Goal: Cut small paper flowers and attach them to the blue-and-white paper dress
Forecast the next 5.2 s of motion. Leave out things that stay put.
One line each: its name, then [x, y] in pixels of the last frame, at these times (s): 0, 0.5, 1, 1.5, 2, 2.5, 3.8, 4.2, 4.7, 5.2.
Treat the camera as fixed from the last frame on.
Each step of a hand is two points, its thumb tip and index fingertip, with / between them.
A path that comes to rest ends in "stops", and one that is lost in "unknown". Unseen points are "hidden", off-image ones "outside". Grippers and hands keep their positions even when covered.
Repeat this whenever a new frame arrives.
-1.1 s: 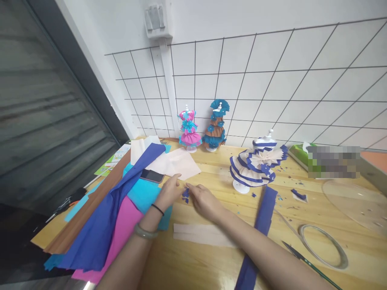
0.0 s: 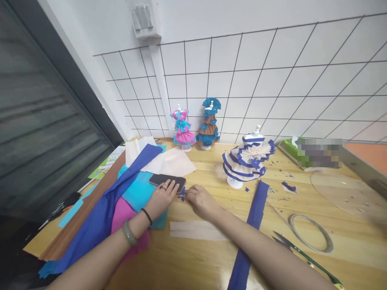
left hand: [170, 194]/[180, 186] [168, 191]/[177, 186] [191, 195]/[193, 199] [224, 186]/[226, 188] [248, 163]/[242, 163] [228, 167]/[223, 165] [181, 185]/[186, 186] stops
right hand: [187, 199]/[186, 204] [201, 196]/[189, 197] [237, 214]/[236, 218] [252, 186]/[247, 185] [259, 194]/[252, 192] [257, 195]/[251, 194] [250, 240]/[244, 245] [251, 243]/[246, 248] [252, 246]/[245, 249] [235, 230]/[228, 235]

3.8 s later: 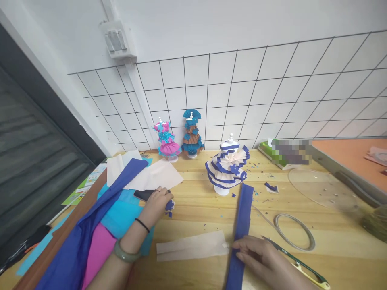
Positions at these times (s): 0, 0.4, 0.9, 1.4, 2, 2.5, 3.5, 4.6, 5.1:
pale pink paper flower: hidden hidden hidden hidden [173, 204] [172, 203] [172, 203] [181, 195] hidden
left hand: [168, 200]/[173, 200] [170, 198]/[172, 202] [169, 197]/[171, 202] [168, 197]/[171, 201] [162, 207]/[167, 199] [163, 207]/[167, 203] [164, 209]/[170, 205] [142, 197]/[139, 191] [140, 195]/[138, 189]
right hand: [238, 252]/[234, 259] [240, 255]/[236, 262] [241, 259]/[235, 264] [223, 244]/[216, 251] [178, 203]/[175, 205] [177, 203]/[174, 203] [176, 202]/[175, 205] [192, 193]/[192, 199] [168, 202]/[164, 196]

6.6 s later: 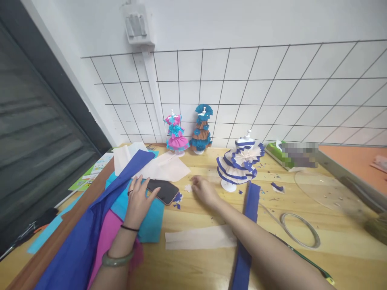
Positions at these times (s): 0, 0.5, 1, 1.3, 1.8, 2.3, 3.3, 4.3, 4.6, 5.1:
long blue paper strip: [249, 217] [249, 217] [249, 217] [249, 217] [249, 217] [255, 225] hidden [197, 173] [218, 199] [220, 201]
thin tape roll: [300, 230] [300, 230] [300, 230] [300, 230] [298, 223] [293, 218] [302, 209] [288, 211] stops
pale pink paper flower: [189, 188] [194, 194] [225, 206] [237, 209] [245, 211] [242, 209] [236, 205] stops
white strip of tape: hidden hidden hidden hidden hidden hidden [275, 206] [265, 221] [266, 225] [264, 225]
left hand: [158, 189]/[151, 178] [186, 195]/[185, 187] [229, 207]/[227, 210] [244, 213]/[238, 209] [250, 213]/[246, 215] [253, 225]/[255, 219] unknown
right hand: [193, 187]/[191, 180] [198, 192]/[198, 182] [238, 206]/[235, 197] [312, 228]/[301, 220] [301, 229]/[295, 231] [284, 218]/[281, 225] [301, 219]/[294, 216] [291, 230]/[280, 222] [294, 232]/[279, 224] [292, 232]/[277, 224]

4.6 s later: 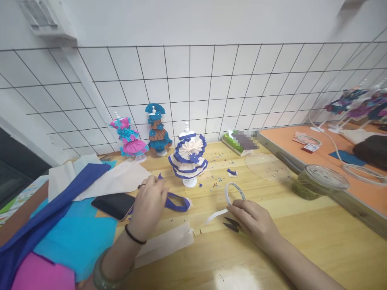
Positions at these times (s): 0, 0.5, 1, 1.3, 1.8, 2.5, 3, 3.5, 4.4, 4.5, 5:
long blue paper strip: [171, 201] [175, 202] [164, 231] [158, 216] stops
thin tape roll: [235, 196] [236, 195] [234, 196] [234, 196] [230, 197] [229, 194] [223, 198] stops
white strip of tape: [217, 214] [217, 215] [214, 215] [216, 216] [217, 218] [214, 214] [213, 214] [213, 217] [213, 221] stops
left hand: [169, 189]/[170, 185] [176, 198]/[186, 197] [168, 218]/[179, 225] [208, 215]/[207, 214] [218, 228]/[211, 219] [215, 225]/[211, 211] [216, 224]/[212, 210] [219, 227]/[215, 212] [221, 234]/[218, 216] [221, 235]/[217, 217] [221, 238]/[217, 214]
right hand: [238, 213]/[228, 209] [238, 214]/[227, 210] [236, 214]/[225, 210] [235, 215]/[224, 211] [229, 216]/[222, 207] [229, 209]/[224, 194] [248, 234]/[238, 232] [220, 220]/[215, 221] [219, 208]/[219, 221] [220, 210]/[219, 221] [222, 218]/[216, 214]

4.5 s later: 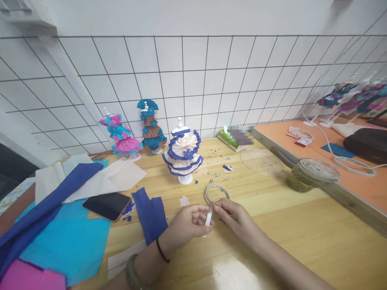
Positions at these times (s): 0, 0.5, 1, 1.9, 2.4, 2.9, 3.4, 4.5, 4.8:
yellow and black thread snips: hidden hidden [232, 221] [227, 216] [220, 213] [217, 213] [216, 213] [261, 215] [261, 215]
white strip of tape: [209, 218] [209, 220] [209, 219] [209, 225] [208, 228] [208, 230] [208, 231] [215, 229] [206, 210]
left hand: [216, 232]/[213, 213] [217, 234]/[212, 210] [216, 232]/[211, 207] [209, 216]/[205, 209] [210, 218]/[207, 207] [211, 221]/[208, 208] [211, 222]/[208, 208] [209, 222]/[207, 207] [208, 220]/[207, 206]
right hand: [215, 206]/[214, 217] [217, 215]/[211, 210] [234, 216]/[234, 224] [225, 220]/[216, 214] [221, 215]/[218, 222] [218, 214]/[216, 223] [219, 214]/[220, 224] [218, 211]/[213, 206] [213, 210]/[213, 216]

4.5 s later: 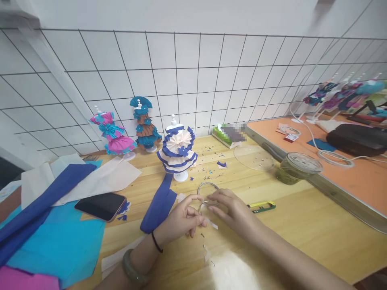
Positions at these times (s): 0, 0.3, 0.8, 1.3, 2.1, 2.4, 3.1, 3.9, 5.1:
long blue paper strip: [160, 206] [160, 206] [160, 206] [160, 206] [160, 206] [160, 206] [164, 202] [129, 211] [138, 211]
white strip of tape: [210, 223] [201, 205] hidden hidden hidden hidden hidden hidden hidden
left hand: [204, 216]/[203, 203] [203, 214]/[202, 201] [202, 212]/[202, 198] [197, 213]/[205, 200] [202, 215]/[207, 203] [204, 218]/[208, 201] [169, 197]/[166, 180] [165, 194]/[167, 192] [207, 224]/[197, 234]
right hand: [213, 206]/[208, 201] [208, 205]/[208, 211] [240, 196]/[234, 181] [207, 203]/[201, 201] [207, 201]/[204, 203] [209, 203]/[204, 203] [213, 193]/[213, 204] [207, 201]/[205, 205] [204, 226]/[211, 225]

